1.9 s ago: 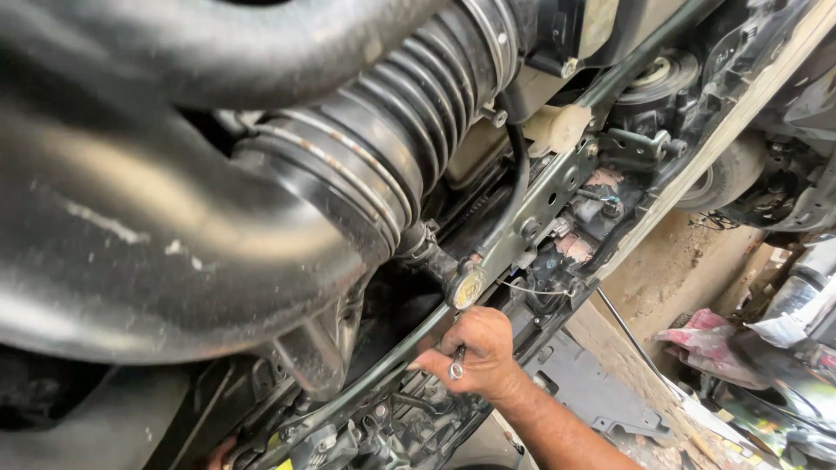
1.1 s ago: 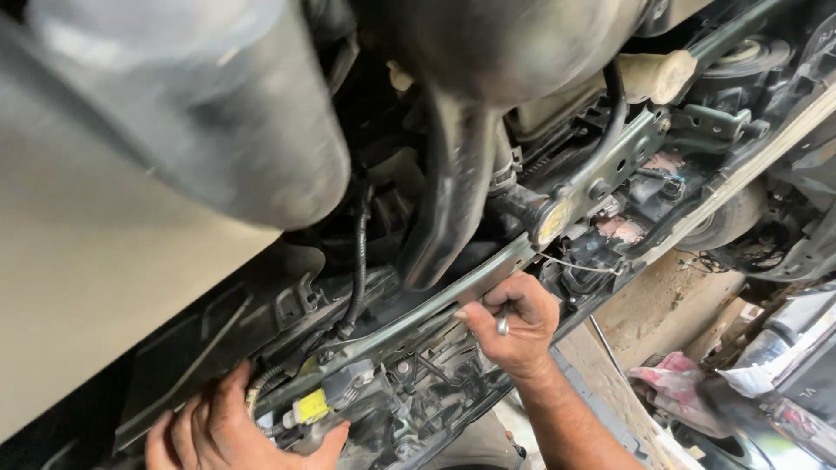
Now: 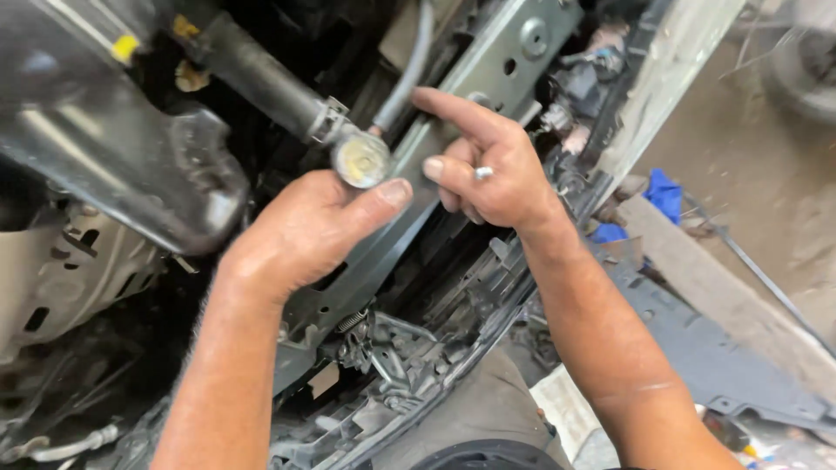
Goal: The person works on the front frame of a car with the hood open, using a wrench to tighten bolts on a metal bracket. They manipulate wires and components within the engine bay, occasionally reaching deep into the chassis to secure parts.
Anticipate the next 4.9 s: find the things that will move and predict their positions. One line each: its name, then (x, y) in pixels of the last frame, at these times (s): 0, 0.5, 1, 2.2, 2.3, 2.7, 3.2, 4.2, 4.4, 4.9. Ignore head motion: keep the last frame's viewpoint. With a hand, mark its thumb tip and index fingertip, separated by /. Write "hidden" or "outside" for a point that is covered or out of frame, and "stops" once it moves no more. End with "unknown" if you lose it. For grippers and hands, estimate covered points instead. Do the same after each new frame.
small silver combination wrench: (482, 174) (492, 275) (403, 223) hidden hidden (369, 270) (376, 246) hidden hidden hidden
left hand: (396, 196)/(391, 196) (403, 210)/(380, 189) (398, 222)/(360, 192) (348, 244)/(311, 245) (344, 254)/(308, 255) (326, 244)/(305, 251) (352, 214)/(308, 212) (261, 174)/(239, 180) (261, 177)/(238, 182) (457, 166)/(436, 124)
right hand: (432, 168)/(423, 97) (470, 244)/(454, 208) (401, 197)/(378, 188) (410, 213)/(348, 204) (406, 221)/(343, 212) (392, 220)/(336, 215) (409, 198)/(364, 184) (390, 178)/(350, 179) (388, 171)/(345, 175) (400, 166)/(359, 184)

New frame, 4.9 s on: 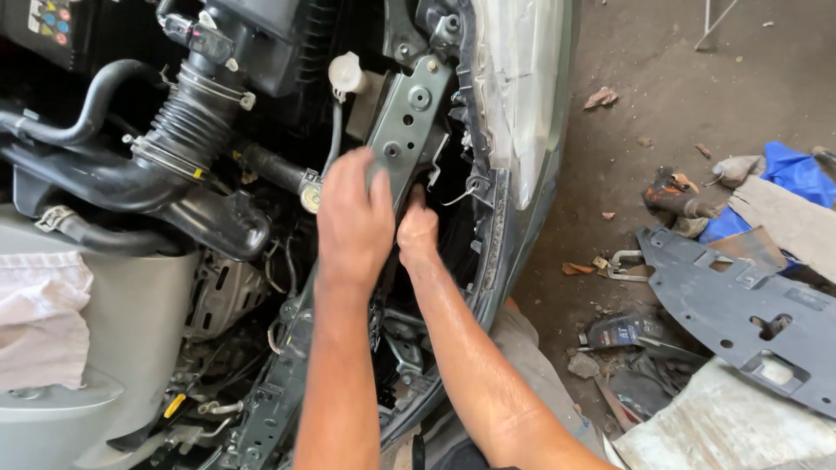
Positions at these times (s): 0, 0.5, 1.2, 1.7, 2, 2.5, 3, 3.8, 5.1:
small silver combination wrench: hidden hidden hidden hidden hidden (406, 239) (409, 239) (425, 247) (407, 276)
left hand: (378, 170)/(363, 148) (403, 118)/(377, 115) (390, 107)/(381, 110) (395, 77)/(410, 75) (389, 64)/(410, 68) (422, 101)/(399, 64) (412, 98)/(404, 67) (336, 338)/(344, 336) (359, 338)/(365, 332)
right hand: (418, 183)/(396, 203) (419, 176)/(393, 194) (419, 179)/(399, 192) (419, 177)/(406, 177) (417, 179)/(399, 182) (423, 189)/(415, 195) (422, 190)/(423, 196) (432, 205)/(422, 200) (393, 232)/(390, 223)

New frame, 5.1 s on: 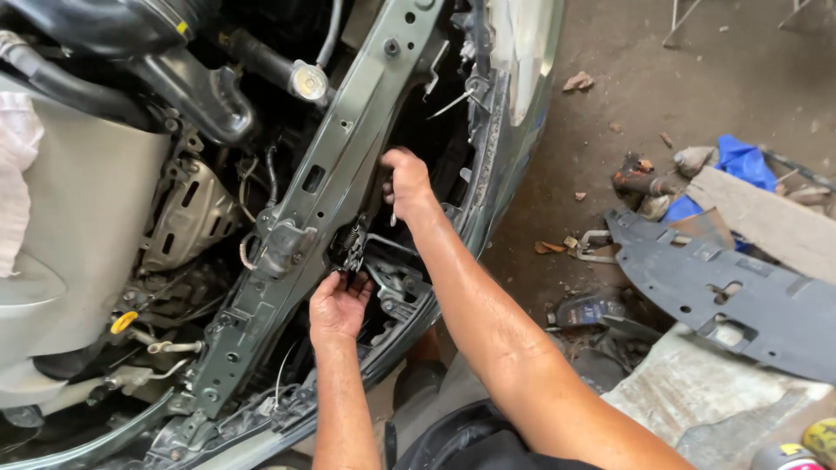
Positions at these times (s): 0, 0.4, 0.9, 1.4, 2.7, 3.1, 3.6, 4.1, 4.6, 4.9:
small silver combination wrench: (395, 209) (413, 169) (415, 151) (415, 164) (423, 165) (421, 168) (426, 160) (414, 132) (404, 162) (334, 163)
left hand: (336, 273)/(343, 269) (336, 273)/(343, 268) (337, 276)/(342, 264) (338, 274)/(345, 264) (340, 273)/(348, 266) (341, 273)/(348, 268) (334, 275)/(337, 262) (345, 264)/(341, 251) (343, 258)/(345, 249) (353, 255)/(357, 246)
right hand: (387, 158)/(384, 152) (400, 117)/(396, 123) (407, 117)/(406, 122) (408, 130)/(413, 132) (397, 135)/(396, 126) (397, 137)/(396, 131) (402, 136)/(400, 126) (399, 133)/(399, 133) (383, 162)/(378, 163) (310, 165)/(314, 153)

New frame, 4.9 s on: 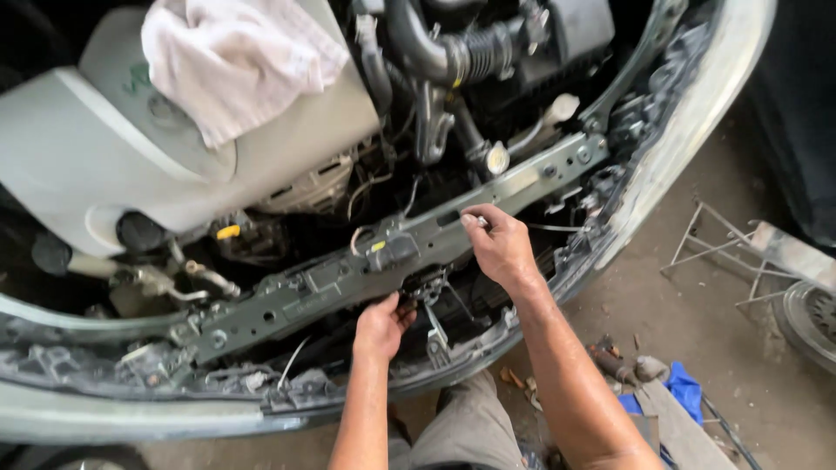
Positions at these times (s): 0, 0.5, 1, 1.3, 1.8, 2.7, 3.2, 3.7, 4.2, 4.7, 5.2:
small silver combination wrench: (481, 223) (351, 4) outside outside outside (425, 315) (439, 346) (432, 327) (441, 292) (436, 271) (430, 279)
left hand: (394, 294)/(398, 289) (302, 296)/(245, 282) (320, 304)/(276, 289) (327, 300)/(285, 285) (328, 296)/(285, 280) (401, 333)/(399, 318) (408, 325)/(411, 323) (407, 311)/(407, 314) (406, 312)/(396, 288) (414, 320)/(409, 286) (416, 311)/(411, 280)
right hand: (466, 215)/(467, 209) (328, 5)/outside outside outside outside (414, 320)/(423, 330) (417, 327)/(421, 341) (426, 330)/(428, 322) (429, 289)/(431, 283) (419, 274)/(427, 267) (414, 282)/(422, 273)

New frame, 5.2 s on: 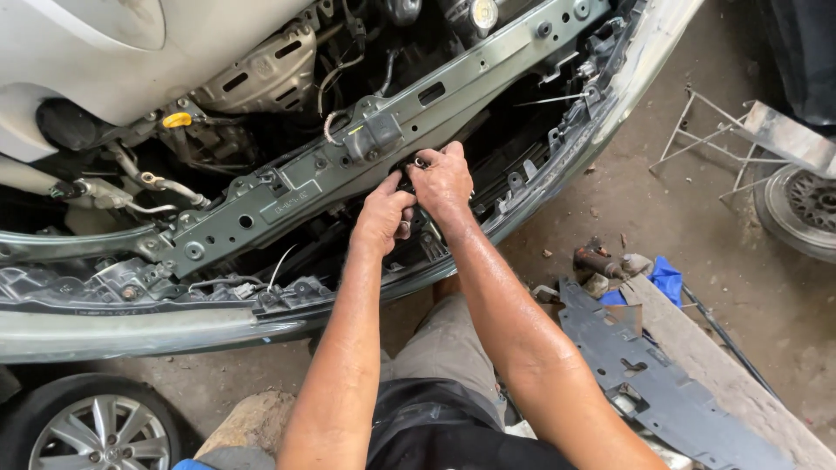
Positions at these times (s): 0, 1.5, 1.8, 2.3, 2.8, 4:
small silver combination wrench: (426, 164) (419, 149) (432, 161) (380, 109) (373, 114) (406, 122)
left hand: (412, 199)/(402, 170) (394, 174)/(389, 182) (385, 165)/(381, 178) (365, 173)/(365, 184) (361, 172)/(367, 187) (351, 173)/(383, 184)
right hand: (407, 167)/(416, 158) (415, 169)/(416, 156) (432, 174)/(432, 160) (390, 120)/(385, 121) (392, 146)/(379, 112) (421, 156)/(410, 125)

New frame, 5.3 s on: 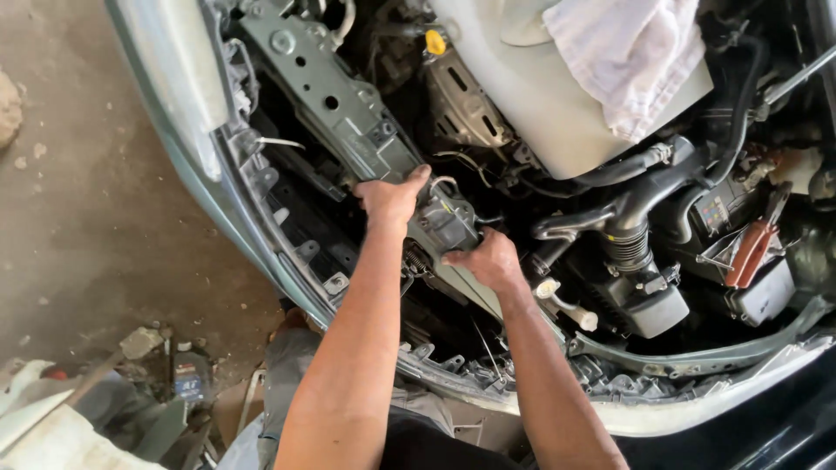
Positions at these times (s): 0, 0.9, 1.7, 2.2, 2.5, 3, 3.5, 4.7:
small silver combination wrench: (481, 236) (484, 233) (510, 221) (559, 249) (516, 304) (439, 271) (431, 252) (428, 242)
left hand: (428, 167)/(365, 186) (428, 162)/(365, 175) (430, 157)/(372, 173) (438, 155)/(396, 169) (443, 165)/(425, 181) (431, 153)/(414, 175) (433, 151)/(407, 172) (434, 155)/(406, 177)
right hand: (445, 261)/(472, 243) (444, 253)/(479, 241) (487, 225)/(504, 224) (553, 232)/(551, 229) (513, 279)/(514, 273) (434, 258)/(441, 255) (424, 240)/(429, 243) (426, 234)/(430, 239)

